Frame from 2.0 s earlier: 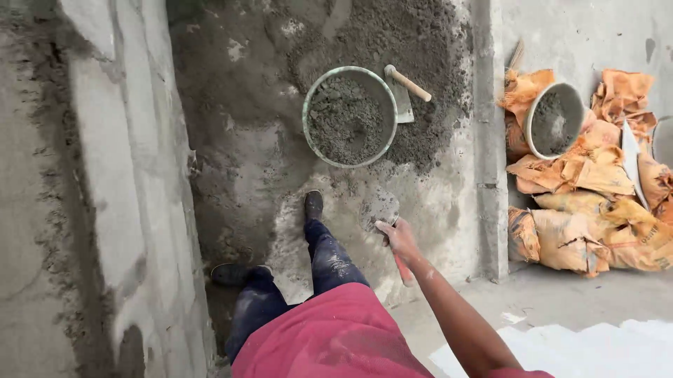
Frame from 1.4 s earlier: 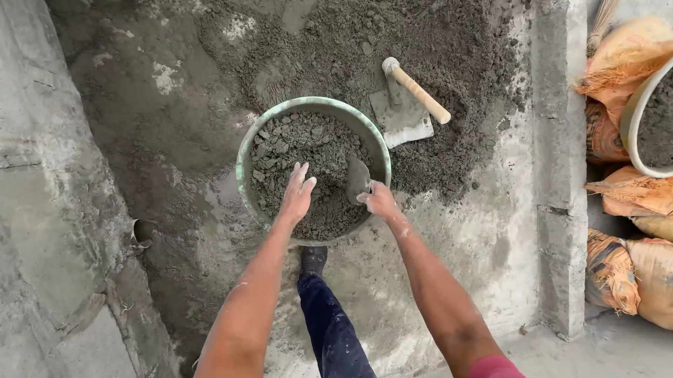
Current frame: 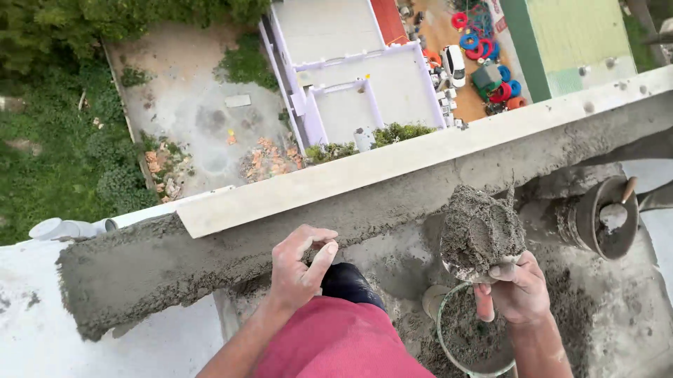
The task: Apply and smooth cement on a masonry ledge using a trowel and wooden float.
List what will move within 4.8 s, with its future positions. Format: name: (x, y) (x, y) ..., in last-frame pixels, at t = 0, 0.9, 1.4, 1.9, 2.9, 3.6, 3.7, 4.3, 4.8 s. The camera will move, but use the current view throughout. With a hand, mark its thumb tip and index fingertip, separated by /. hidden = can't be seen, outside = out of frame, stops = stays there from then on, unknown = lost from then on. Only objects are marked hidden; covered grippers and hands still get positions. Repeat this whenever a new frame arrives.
steel trowel with orange handle: (482, 247) (244, 165) (233, 179) (240, 181) (237, 183) (273, 164) (252, 168) (261, 182) (234, 180)
left hand: (329, 244)/(330, 234) (292, 188)/(275, 214) (199, 155)/(193, 157) (115, 161)/(88, 152) (299, 198)/(282, 219) (294, 205)/(278, 226) (293, 205)/(276, 227) (292, 207)/(277, 227) (298, 208)/(290, 227)
right hand: (495, 268)/(493, 266) (255, 159)/(250, 157) (248, 171)/(244, 171) (252, 176)/(249, 179) (244, 196)/(236, 198) (283, 181)/(261, 185) (263, 172)/(255, 171) (277, 185)/(268, 181) (243, 181)/(243, 176)

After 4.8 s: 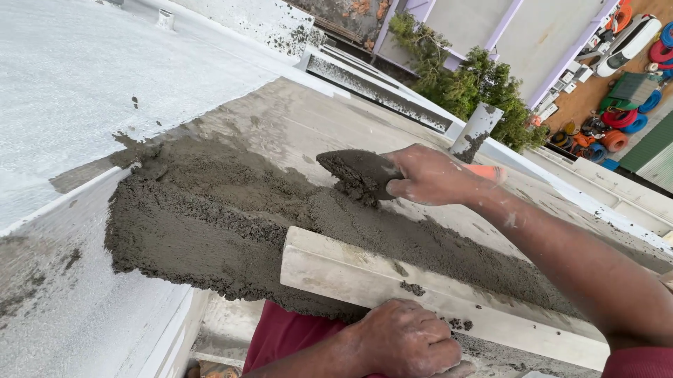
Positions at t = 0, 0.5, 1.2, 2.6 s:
steel trowel with orange handle: (384, 173) (368, 218) (417, 221) (476, 266)
left hand: (467, 368)/(431, 355) (461, 360)/(435, 353) (452, 371)/(431, 359) (454, 371)/(427, 358)
right hand: (395, 191)/(395, 176) (379, 245)/(365, 231) (425, 245)/(413, 220) (467, 303)/(443, 268)

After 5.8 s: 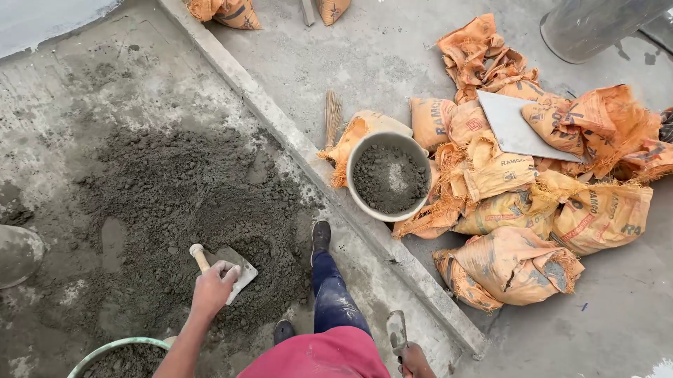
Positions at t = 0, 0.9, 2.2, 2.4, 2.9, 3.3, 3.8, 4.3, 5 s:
steel trowel with orange handle: (397, 338) (341, 98) (433, 40) (442, 16) outside outside outside (293, 97) (286, 210)
square wooden float: hidden hidden (327, 58) (340, 33) outside outside (309, 41) (297, 142) (301, 218)
left hand: (235, 270)/(232, 274) (227, 151)/(226, 152) (335, 62)/(320, 65) (343, 39)/(332, 39) outside outside (310, 52)/(302, 45) (313, 155)/(301, 152) (311, 223)/(295, 225)
right hand: (393, 347)/(395, 350) (337, 113)/(344, 117) (426, 46)/(428, 51) (428, 30)/(431, 35) (456, 4)/(453, 12) outside outside (288, 82)/(285, 87) (271, 186)/(272, 199)

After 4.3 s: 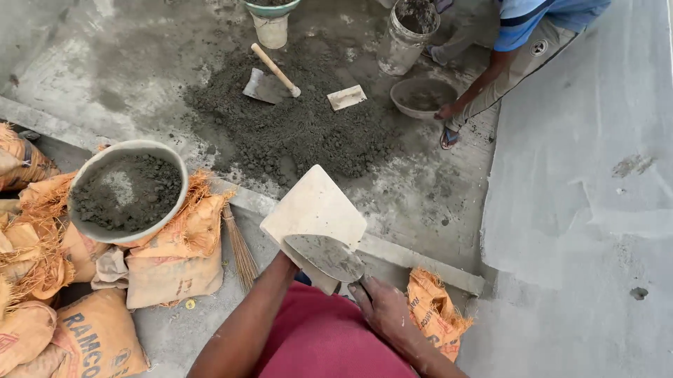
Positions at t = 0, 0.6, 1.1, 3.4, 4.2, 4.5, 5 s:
steel trowel with orange handle: (331, 260) (244, 93) outside outside outside hidden hidden
square wooden float: (313, 224) (239, 118) (200, 95) outside outside outside outside
left hand: (283, 218)/(302, 214) (220, 117)/(243, 109) (186, 90)/(204, 89) outside outside outside outside
right hand: (356, 280)/(359, 272) (290, 124)/(283, 113) (315, 7)/(322, 26) outside outside outside outside

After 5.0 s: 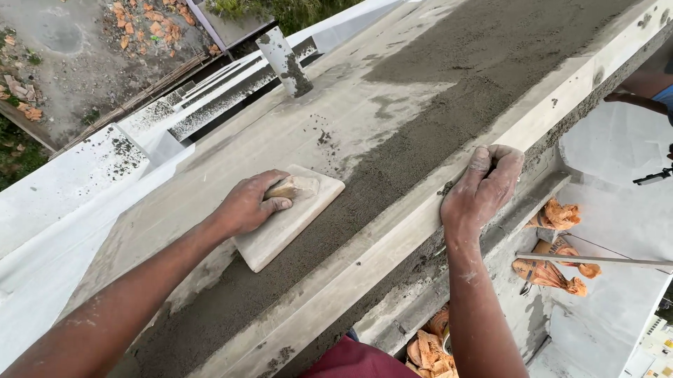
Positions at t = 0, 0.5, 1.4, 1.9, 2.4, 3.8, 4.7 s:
square wooden float: (286, 213) (352, 177) (350, 186) (416, 120) (474, 107) (500, 95) (341, 207)
left hand: (289, 208)/(290, 185) (355, 169)/(352, 140) (354, 176)/(352, 152) (427, 110)/(416, 84) (487, 94)/(479, 69) (513, 82)/(503, 60) (343, 193)/(342, 161)
right hand: (482, 150)/(484, 160) (478, 146)/(480, 154) (492, 155)/(491, 160) (495, 159)/(492, 165) (487, 160)/(490, 164) (478, 163)/(479, 167) (485, 155)/(483, 159)

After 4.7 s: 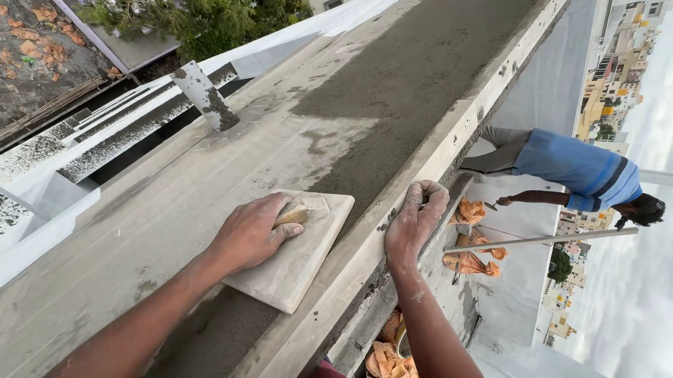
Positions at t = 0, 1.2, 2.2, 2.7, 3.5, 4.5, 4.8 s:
square wooden float: (291, 246) (264, 190) (344, 142) (314, 142) (336, 133) (342, 139) (368, 121)
left hand: (291, 231)/(286, 197) (279, 181)/(265, 167) (332, 129)/(338, 116) (302, 133)/(305, 115) (323, 115)/(326, 108) (331, 125)/(330, 107) (364, 106)/(360, 96)

